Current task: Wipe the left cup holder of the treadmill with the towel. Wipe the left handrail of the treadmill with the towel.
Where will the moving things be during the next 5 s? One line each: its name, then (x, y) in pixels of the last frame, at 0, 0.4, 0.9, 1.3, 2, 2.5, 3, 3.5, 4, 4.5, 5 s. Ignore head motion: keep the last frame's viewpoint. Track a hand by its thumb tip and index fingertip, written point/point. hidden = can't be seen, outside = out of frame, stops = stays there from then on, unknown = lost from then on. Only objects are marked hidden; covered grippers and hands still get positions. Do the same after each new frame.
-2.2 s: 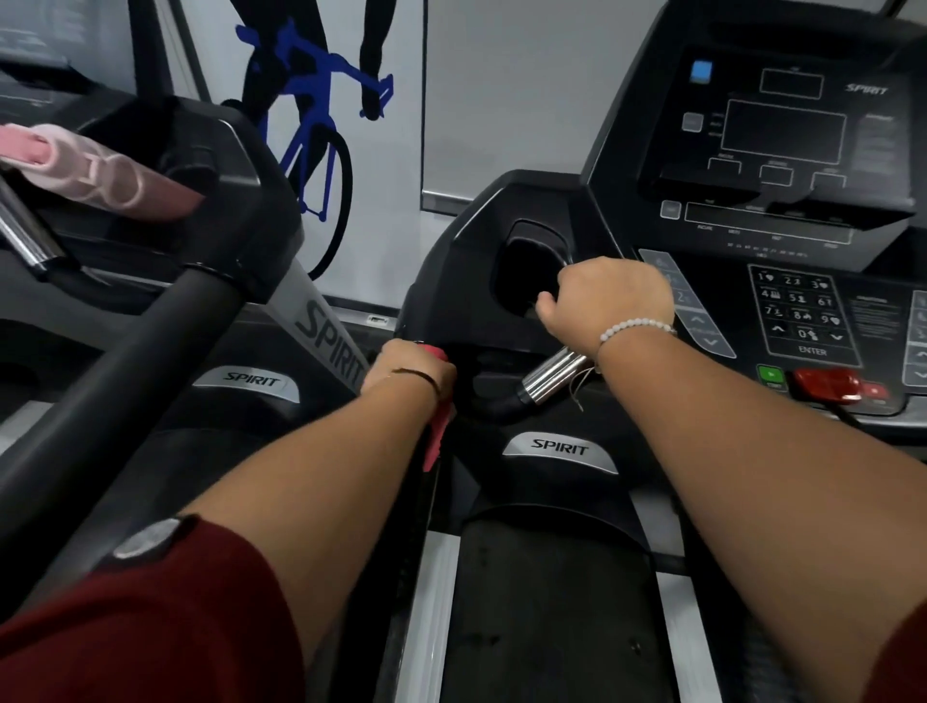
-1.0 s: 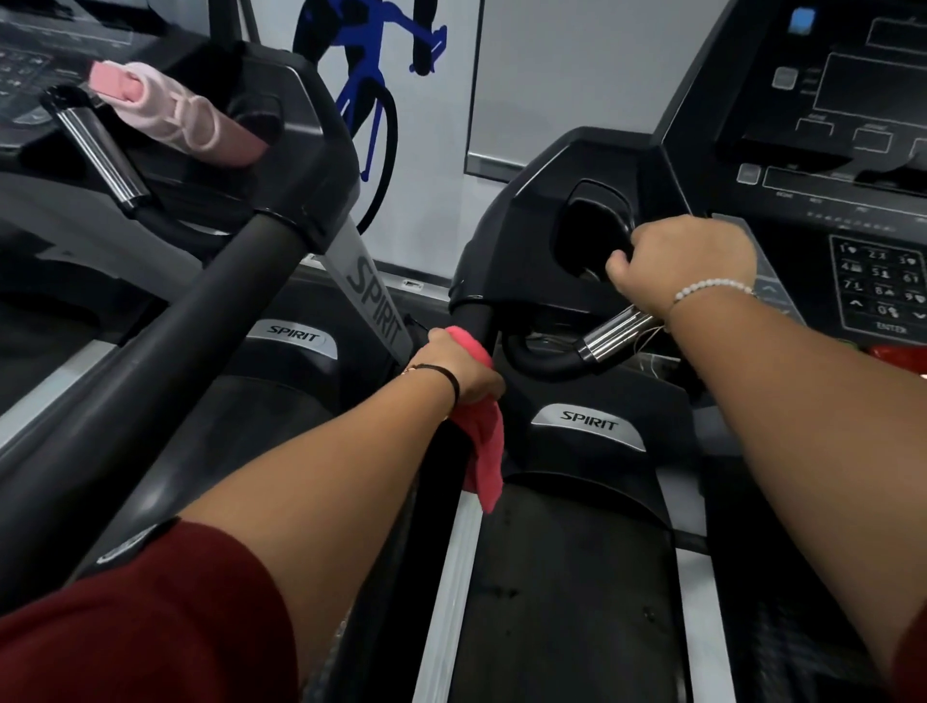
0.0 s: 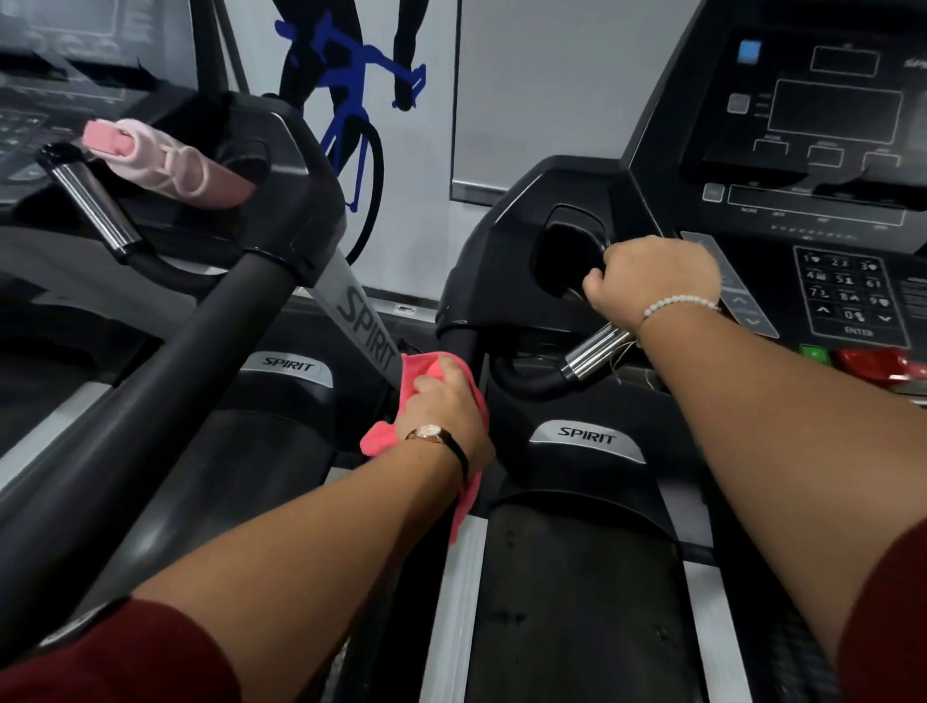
pink towel: (435, 413) (453, 422) (448, 503) (432, 448) (411, 492) (413, 473) (388, 518) (372, 538) (359, 575) (382, 539) (355, 595)
left hand: (478, 441)/(437, 357) (488, 433)/(440, 348) (476, 479)/(412, 404) (472, 461)/(448, 389) (431, 538)/(412, 423) (178, 469)/(199, 396) (177, 466)/(196, 414) (198, 486)/(205, 484) (194, 487)/(203, 483) (203, 492)/(204, 484) (203, 495)/(196, 489)
right hand: (600, 264)/(624, 285) (558, 338)/(589, 345) (547, 351)/(574, 349) (543, 365)/(570, 349) (391, 472)/(397, 458) (395, 489)/(430, 424) (367, 569)/(362, 524) (353, 601)/(347, 565) (355, 601)/(345, 587) (362, 612)/(353, 544) (333, 621)/(333, 557)

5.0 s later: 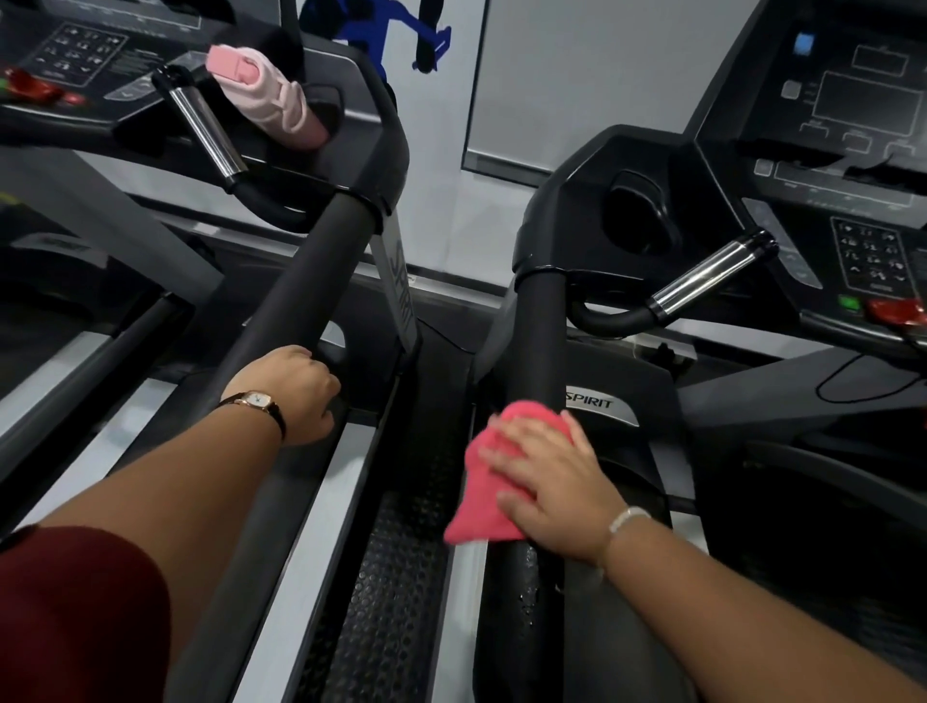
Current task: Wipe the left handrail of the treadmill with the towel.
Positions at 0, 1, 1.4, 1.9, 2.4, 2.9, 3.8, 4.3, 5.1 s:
pink towel: (504, 474) (529, 468) (532, 499) (543, 541) (544, 573) (537, 554) (542, 604) (530, 588) (532, 582)
left hand: (332, 405)/(317, 402) (456, 421)/(468, 404) (521, 453)/(517, 431) (580, 549)/(566, 464) (586, 616)/(524, 476) (578, 626)/(526, 485) (583, 672)/(496, 512) (569, 651)/(514, 521) (582, 647)/(506, 524)
right hand: (495, 489)/(473, 449) (510, 507)/(500, 445) (554, 461)/(523, 422) (554, 415)/(539, 385) (551, 427)/(538, 386) stops

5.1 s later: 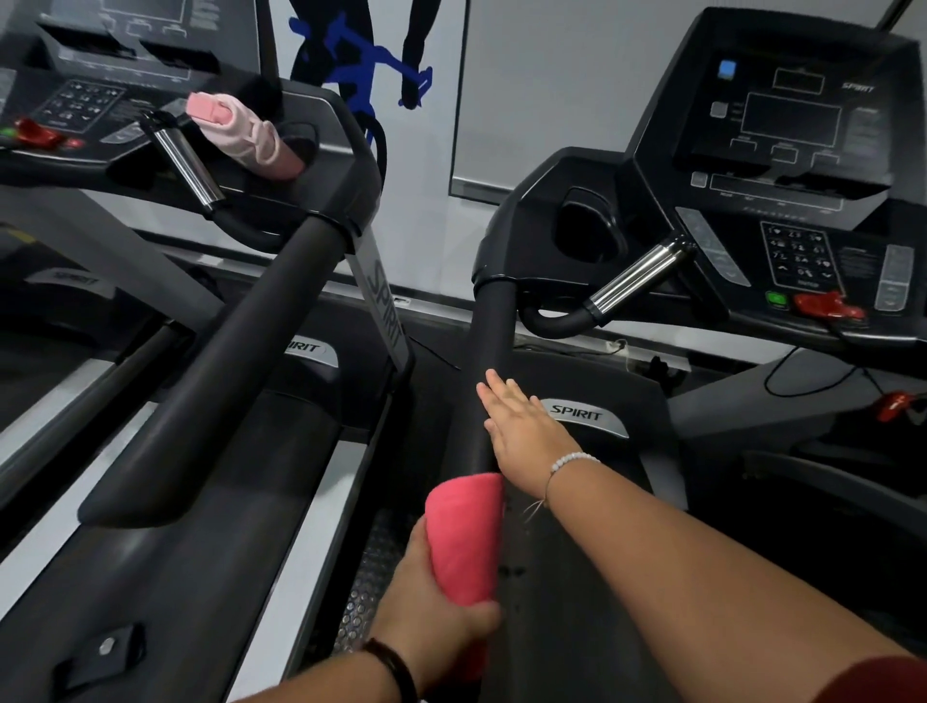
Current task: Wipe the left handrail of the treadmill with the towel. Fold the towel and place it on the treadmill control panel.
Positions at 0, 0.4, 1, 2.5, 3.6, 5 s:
pink towel: (465, 558) (462, 560) (471, 543) (473, 534) (499, 468) (709, 307)
left hand: (502, 613)/(447, 509) (480, 621)/(468, 551) (507, 588)/(447, 481) (486, 480)/(470, 487) (458, 452)/(443, 422) (699, 276)/(715, 261)
right hand: (491, 418)/(479, 380) (490, 418)/(480, 381) (490, 418)/(478, 379) (491, 514)/(489, 451) (470, 435)/(460, 411) (729, 245)/(744, 236)

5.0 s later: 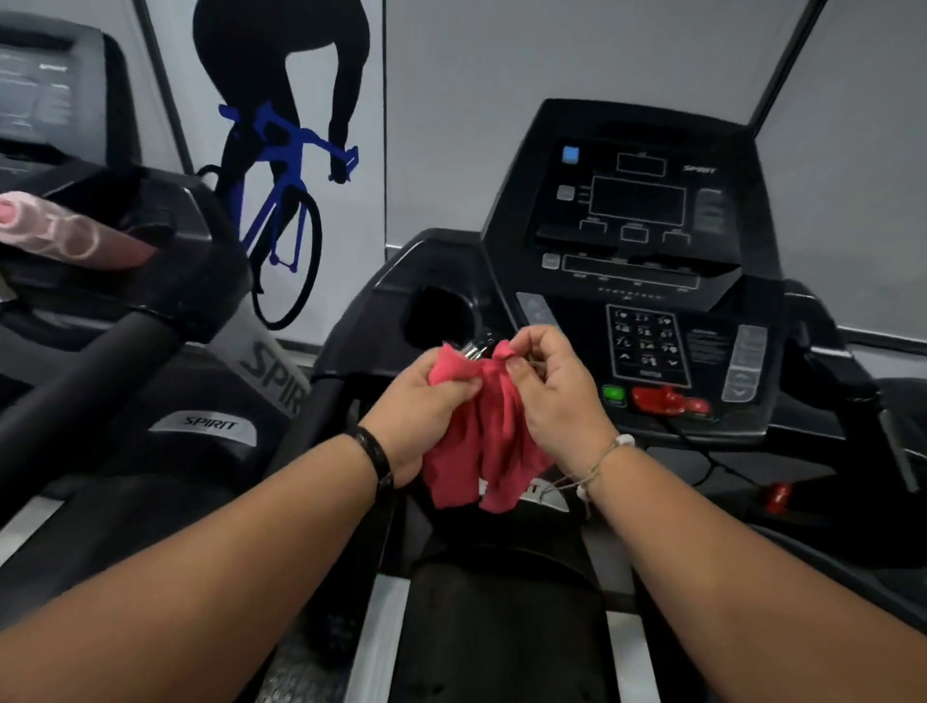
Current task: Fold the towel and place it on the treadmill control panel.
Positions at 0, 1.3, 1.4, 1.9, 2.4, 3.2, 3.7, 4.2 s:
pink towel: (481, 428) (628, 240) (632, 238) (657, 167) (653, 167) (656, 202) (640, 229) (636, 228)
left hand: (478, 388)/(482, 375) (626, 229)/(609, 167) (629, 211)/(623, 171) (654, 110)/(662, 81) (632, 123)/(648, 91) (614, 171)/(629, 171) (644, 197)/(645, 170) (635, 228)/(628, 221)
right hand: (502, 355)/(503, 349) (659, 190)/(675, 162) (667, 185)/(683, 153) (708, 153)/(724, 108) (714, 148)/(718, 114) (699, 192)/(693, 192) (652, 218)/(646, 212) (649, 236)/(643, 219)

